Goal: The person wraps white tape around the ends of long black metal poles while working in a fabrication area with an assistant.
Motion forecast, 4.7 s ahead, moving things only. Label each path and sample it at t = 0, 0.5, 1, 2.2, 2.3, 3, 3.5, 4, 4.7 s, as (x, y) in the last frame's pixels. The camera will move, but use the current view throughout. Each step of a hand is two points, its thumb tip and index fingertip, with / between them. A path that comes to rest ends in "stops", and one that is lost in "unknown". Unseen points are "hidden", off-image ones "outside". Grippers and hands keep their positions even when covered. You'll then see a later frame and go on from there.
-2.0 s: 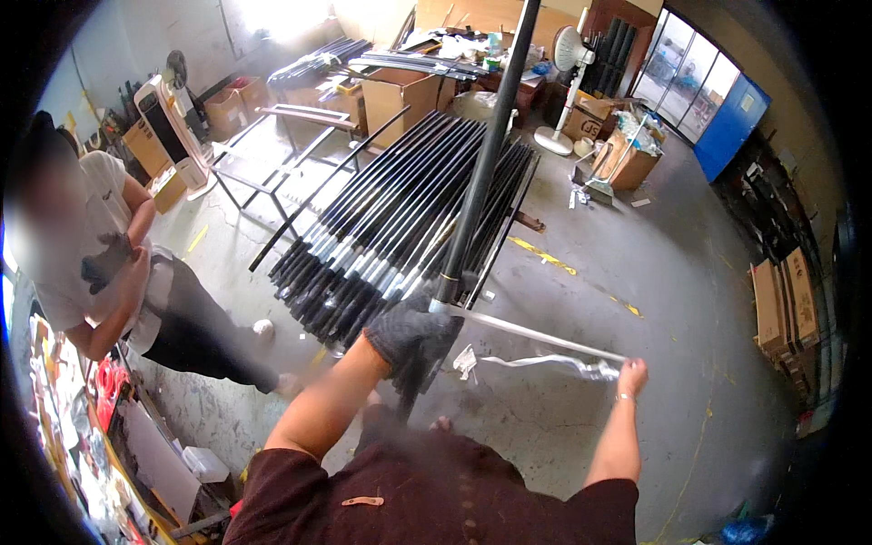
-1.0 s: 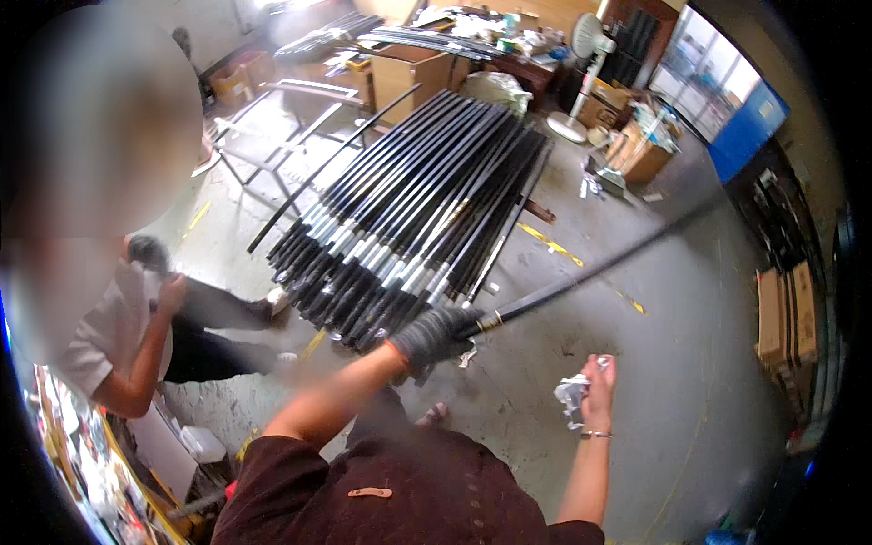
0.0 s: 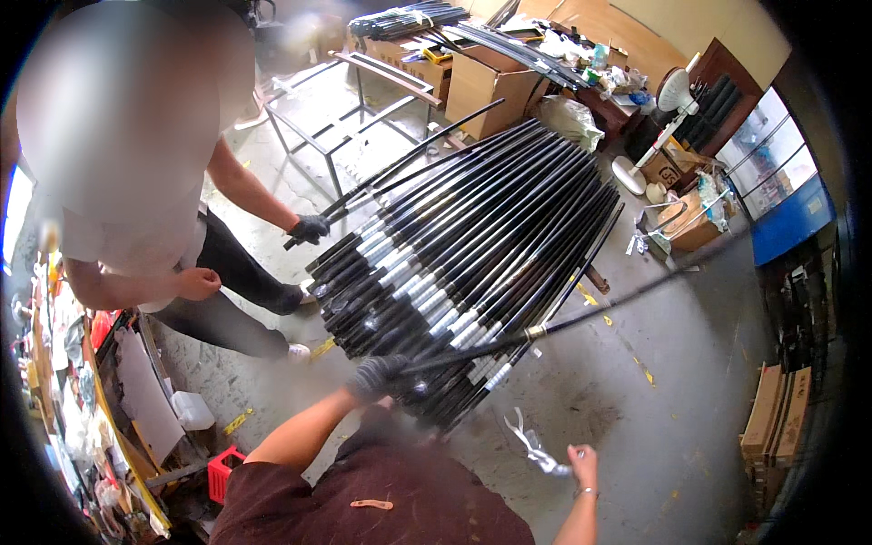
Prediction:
long black pole with gold band: (559, 327) (451, 201) (398, 173) (379, 195) stops
long black pole with gold band: hidden hidden hidden hidden hidden (575, 334) (575, 334) (578, 342) (625, 364)
white tape strip: (537, 450) (505, 503) (492, 524) (539, 474) (538, 471) (551, 410) (539, 418) stops
white tape strip: hidden hidden hidden hidden hidden (492, 374) (492, 374) (498, 371) (532, 373)
left hand: (413, 385)/(413, 367) (353, 308)/(348, 296) (331, 254)/(321, 246) (417, 378)/(421, 361) (427, 393)/(432, 377) (450, 431)/(464, 404) (453, 428)/(473, 407) (454, 433)/(462, 403) (487, 447)/(487, 428)
right hand: (568, 450)/(574, 453) (523, 514)/(526, 522) (528, 515)/(530, 524) (558, 475)/(556, 470) (557, 475)/(555, 470) (572, 417)/(577, 402) (704, 489)/(668, 508) (704, 508)/(668, 526) (710, 518)/(675, 537)

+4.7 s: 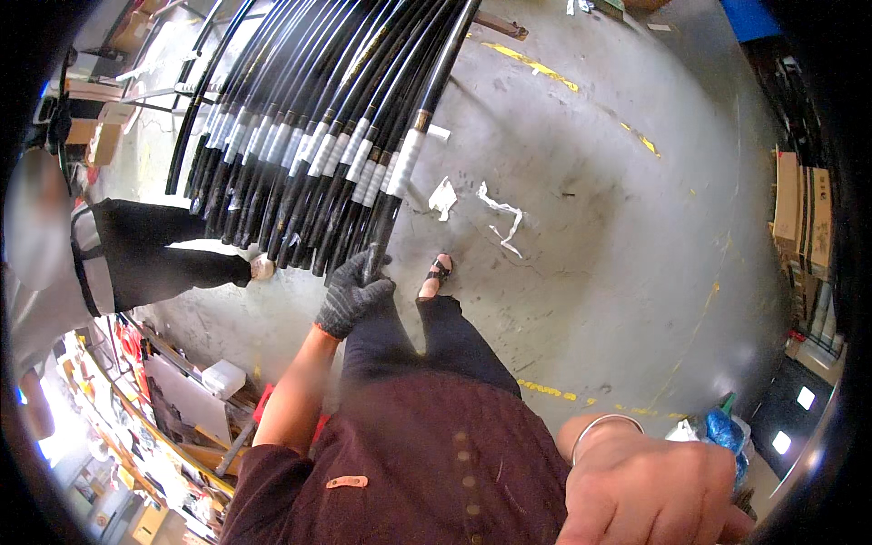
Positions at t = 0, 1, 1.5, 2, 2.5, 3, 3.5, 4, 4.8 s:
white tape strip: (406, 162) (554, 46) outside outside outside (422, 77) (401, 38) (463, 90) (492, 134)
left hand: (392, 286)/(388, 260) (442, 424)/(479, 268) (483, 362)/(519, 235) (497, 323)/(502, 222) (486, 318)/(496, 229) (470, 305)/(480, 198) (396, 195)/(389, 113) (437, 217)/(433, 133) (494, 244)/(505, 165)

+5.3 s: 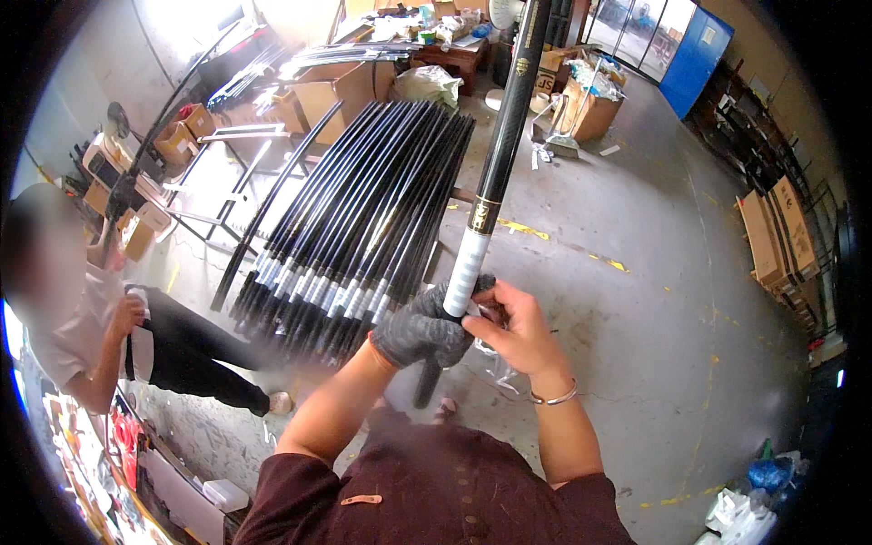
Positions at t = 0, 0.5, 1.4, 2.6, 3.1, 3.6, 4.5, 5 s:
long black pole with gold band: (512, 116) (422, 170) (348, 198) (273, 210) hidden hidden hidden hidden
white tape strip: (466, 272) (518, 332) (600, 427) (503, 491) (492, 439) (482, 429) (472, 441) (496, 426)
crumpled off-white rag: (442, 352) (442, 352) (442, 352) (442, 352) (442, 352) (442, 352) (459, 355) (419, 382)
left hand: (461, 333)/(485, 289) (388, 324)/(409, 284) (324, 325)/(317, 307) (247, 266)/(245, 255) (316, 304)/(317, 286) (447, 395)/(439, 386) (449, 368)/(448, 362) (422, 404)/(421, 398)
right hand: (466, 318)/(472, 309) (637, 351)/(640, 356) (613, 428)/(610, 429) (537, 479)/(542, 483) (511, 414)/(505, 423) (482, 423)/(488, 424) (469, 429)/(472, 431) (504, 415)/(509, 418)

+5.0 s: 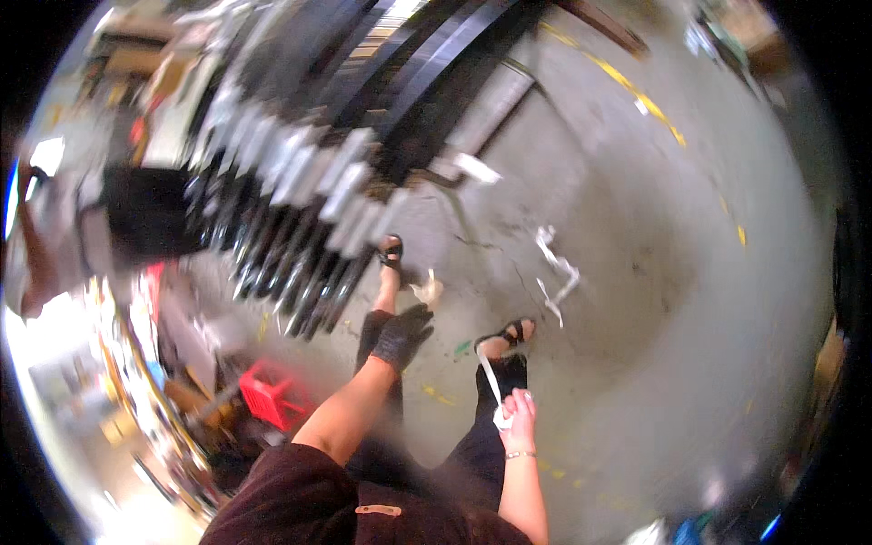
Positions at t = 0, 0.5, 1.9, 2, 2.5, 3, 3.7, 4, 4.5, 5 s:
long black pole with gold band: hidden hidden hidden hidden hidden (364, 61) outside hidden hidden hidden
white tape strip: (499, 402) (571, 417) (442, 464) (461, 466) (548, 457) (529, 453) (489, 442) (455, 495) outside outside
crumpled off-white rag: (428, 290) (303, 379) hidden hidden hidden hidden hidden hidden hidden hidden
left hand: (420, 324)/(424, 311) (314, 406)/(314, 395) (311, 419)/(311, 409) (313, 421)/(311, 407) (282, 359)/(274, 341) (274, 247)/(270, 232) (194, 346)/(211, 285) outside/(229, 517) outside outside
right hand: (516, 392)/(520, 399) (564, 408)/(570, 413) (437, 449)/(459, 451) (455, 442)/(474, 449) (564, 428)/(556, 433) (533, 454)/(526, 464) (517, 399)/(513, 410) (446, 441)/(458, 420) outside outside

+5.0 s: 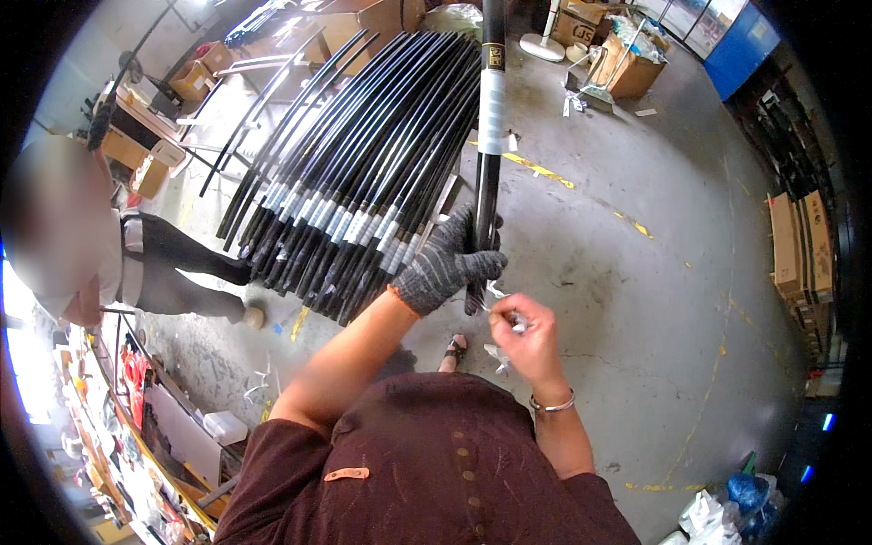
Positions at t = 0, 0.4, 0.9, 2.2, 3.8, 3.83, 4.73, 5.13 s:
long black pole with gold band: (493, 27) (514, 27) (513, 46) (537, 19) (268, 117) (269, 117) (289, 128) (289, 128)
white tape strip: (504, 347) (491, 316) (490, 313) (464, 260) (526, 379) (524, 379) (530, 425) (568, 435)
white tape strip: (490, 112) (500, 115) (478, 141) (436, 161) (529, 371) (527, 371) (525, 415) (553, 423)
left hand: (500, 262)/(495, 225) (493, 262)/(490, 226) (452, 272)/(459, 241) (412, 234)/(442, 184) (260, 205)/(255, 190) (261, 205)/(256, 189) (357, 281)/(354, 267) (407, 300)/(416, 277)
right hand: (493, 316)/(498, 315) (477, 289)/(488, 292) (489, 253)/(499, 261) (442, 194)/(446, 190) (530, 375)/(533, 376) (523, 376)/(526, 377) (563, 415)/(567, 415) (601, 432)/(606, 434)

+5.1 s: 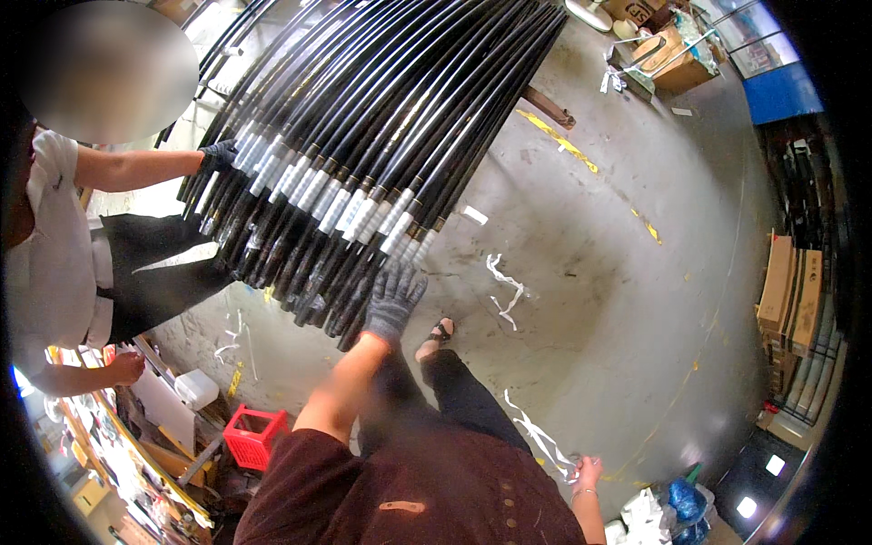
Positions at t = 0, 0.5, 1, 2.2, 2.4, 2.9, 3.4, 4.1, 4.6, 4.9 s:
long black pole with gold band: (480, 147) (478, 152) (487, 151) outside outside outside outside (540, 24) (661, 120) (657, 120)
white tape strip: (552, 452) (561, 438) (561, 429) (525, 409) (522, 422) (547, 438) (528, 404) (573, 360) (588, 402) (584, 419)
white tape strip: (540, 437) (552, 428) (561, 429) (525, 409) (522, 422) (547, 438) (528, 404) (573, 360) (588, 402) (584, 419)
left hand: (408, 302)/(423, 276) (398, 294)/(412, 262) (424, 291)/(413, 260) (581, 337)/(611, 259) (588, 342)/(609, 257) (572, 385)/(585, 307) (571, 414)/(590, 335) (499, 368)/(505, 268) (544, 394)/(568, 345) (563, 421)/(570, 331)
right hand: (584, 456)/(587, 458) (583, 430)/(585, 432) (569, 416)/(570, 422) (500, 431)/(498, 405) (499, 427)/(505, 410) (560, 418)/(557, 421) (543, 371)/(551, 369) (587, 339)/(587, 342) (567, 408)/(563, 390) (570, 415)/(569, 409)

